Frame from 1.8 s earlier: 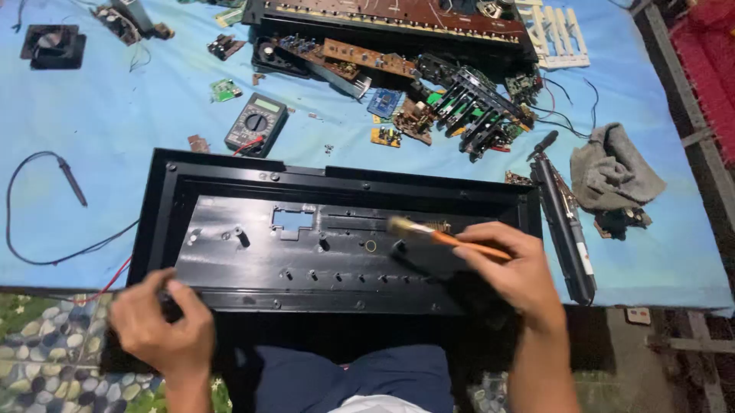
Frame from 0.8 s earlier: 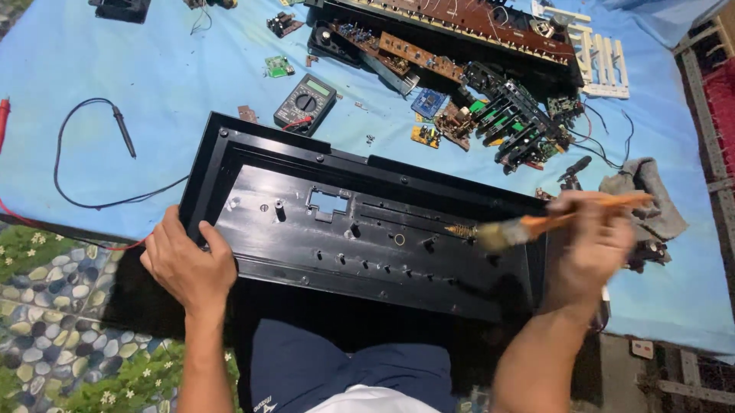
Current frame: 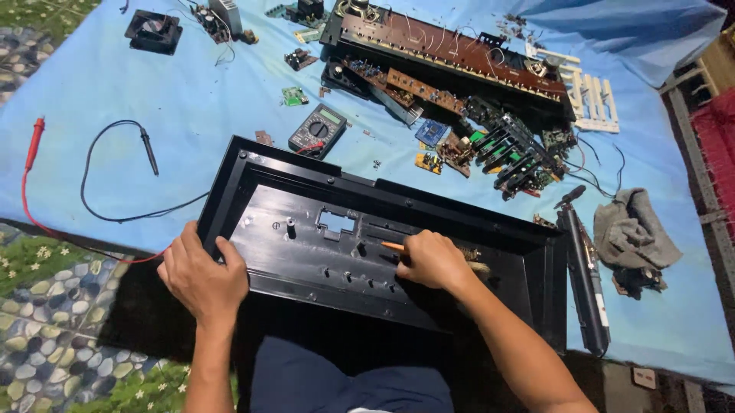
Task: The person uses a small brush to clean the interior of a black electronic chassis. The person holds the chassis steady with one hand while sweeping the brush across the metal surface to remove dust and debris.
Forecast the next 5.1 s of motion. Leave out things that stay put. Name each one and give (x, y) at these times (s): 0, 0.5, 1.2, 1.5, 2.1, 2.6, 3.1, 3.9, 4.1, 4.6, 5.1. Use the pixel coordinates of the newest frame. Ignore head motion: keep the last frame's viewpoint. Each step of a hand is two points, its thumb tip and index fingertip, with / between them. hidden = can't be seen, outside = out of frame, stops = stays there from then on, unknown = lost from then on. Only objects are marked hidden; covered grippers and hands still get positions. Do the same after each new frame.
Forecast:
small brush with orange handle: (427, 256) (484, 172) (251, 230) (235, 213) (271, 180) (296, 180) (324, 191) (309, 240) (315, 231) (328, 203) (341, 206)
black electronic chassis: (385, 247) (389, 248) (394, 264) stops
left hand: (220, 242)/(197, 225) (220, 241)/(196, 225) (201, 224)/(205, 231) stops
right hand: (400, 266)/(411, 260) (472, 155)/(455, 165) (238, 226)/(251, 240) (208, 222)/(229, 231) (259, 173)/(279, 187) (286, 178)/(289, 182) (305, 173)/(316, 196) (299, 246)/(301, 244) (303, 239)/(301, 236) (314, 204)/(317, 206) (332, 210)/(332, 209)

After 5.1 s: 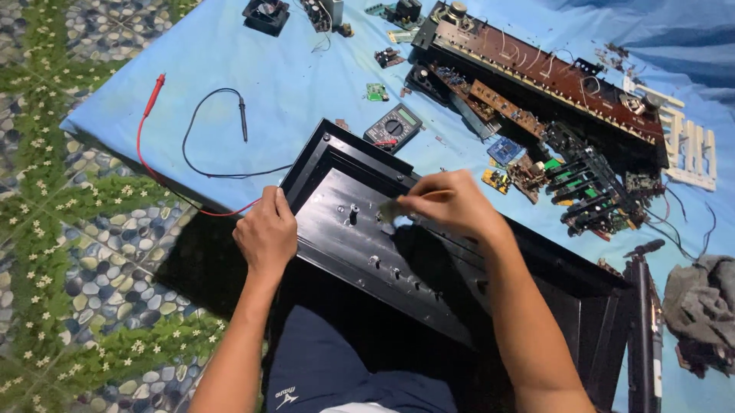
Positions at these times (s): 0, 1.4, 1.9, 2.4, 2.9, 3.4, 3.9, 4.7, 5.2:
small brush with orange handle: (413, 203) (428, 230) (415, 252) (431, 208) (431, 208) (429, 221) (486, 229) (504, 246) (494, 239)
right hand: (404, 205)/(404, 205) (414, 235)/(412, 231) (404, 262)/(403, 256) (422, 219)/(421, 210) (424, 218)/(420, 211) (414, 216)/(417, 218) (479, 215)/(481, 222) (502, 240)/(498, 241) (489, 235)/(487, 235)

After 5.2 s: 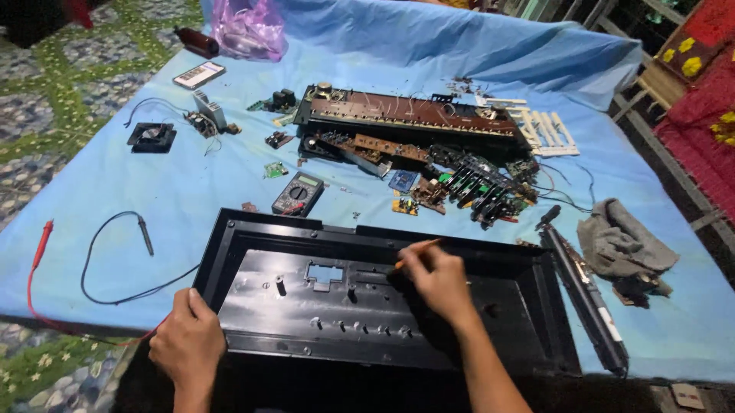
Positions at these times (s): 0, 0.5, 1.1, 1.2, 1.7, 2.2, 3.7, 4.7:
small brush with orange handle: (410, 257) (436, 250) (457, 257) (475, 253) (456, 270) (486, 266) (513, 283) (563, 306)
right hand: (403, 255)/(404, 256) (431, 243)/(433, 245) (450, 252)/(449, 256) (473, 242)/(472, 247) (451, 264)/(448, 270) (484, 253)/(491, 263) (515, 273)/(504, 280) (554, 293)/(570, 323)

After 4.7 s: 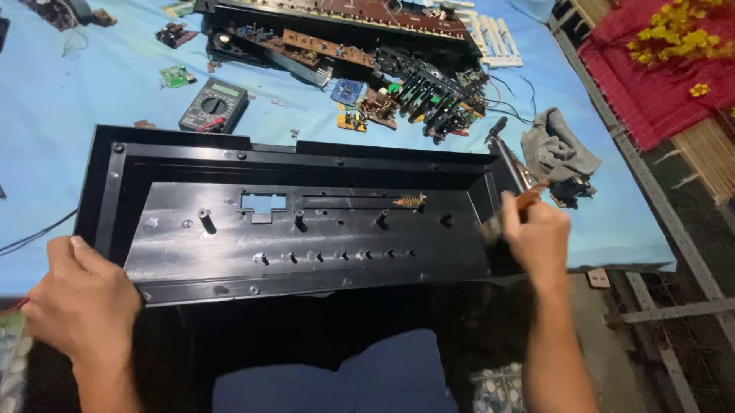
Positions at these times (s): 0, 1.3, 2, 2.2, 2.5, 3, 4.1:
small brush with orange handle: (513, 209) (476, 215) (507, 205) (485, 218) (478, 206) (471, 175) (363, 170)
right hand: (506, 197)/(519, 224) (467, 201)/(474, 231) (500, 191)/(505, 221) (485, 202)/(471, 221) (470, 195)/(469, 215) (454, 172)/(457, 178) (349, 171)/(353, 175)

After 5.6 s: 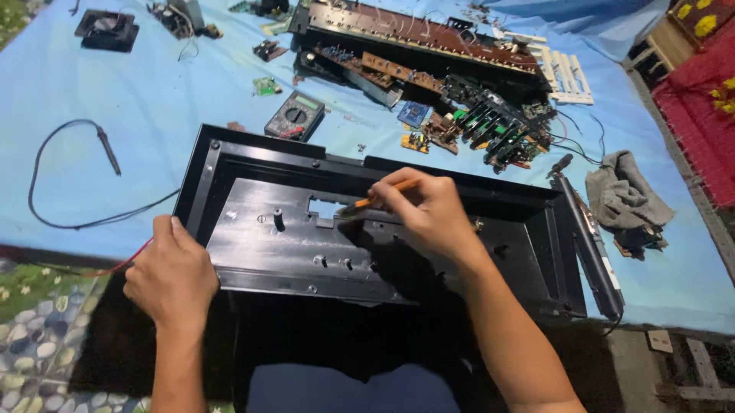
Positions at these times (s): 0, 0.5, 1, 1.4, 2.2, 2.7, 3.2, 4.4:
small brush with orange handle: (374, 201) (319, 235) (279, 215) (230, 211) (266, 155) (307, 180) (327, 176) (301, 236)
right hand: (376, 189)/(375, 195) (313, 220)/(317, 231) (267, 200)/(271, 217) (210, 198)/(230, 208) (256, 150)/(259, 158) (282, 162)/(298, 182) (308, 156)/(323, 180) (295, 228)/(290, 216)

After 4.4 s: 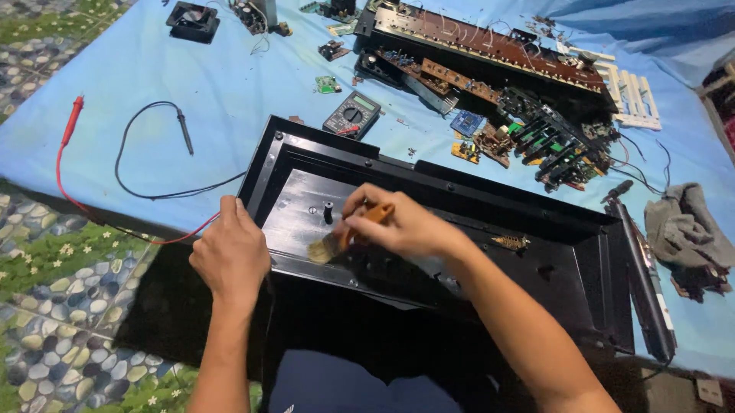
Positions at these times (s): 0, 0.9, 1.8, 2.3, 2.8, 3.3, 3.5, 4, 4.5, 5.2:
small brush with orange handle: (351, 231) (394, 192) (411, 209) (404, 189) (408, 192) (417, 197) (433, 184) (440, 189) (413, 193) (409, 208)
right hand: (347, 222)/(343, 210) (383, 193)/(387, 186) (392, 221)/(398, 209) (393, 201)/(395, 195) (400, 197)/(401, 196) (398, 199)/(396, 201) (418, 184)/(418, 184) (427, 180)/(427, 193) (395, 185)/(401, 210) (393, 206)/(419, 225)

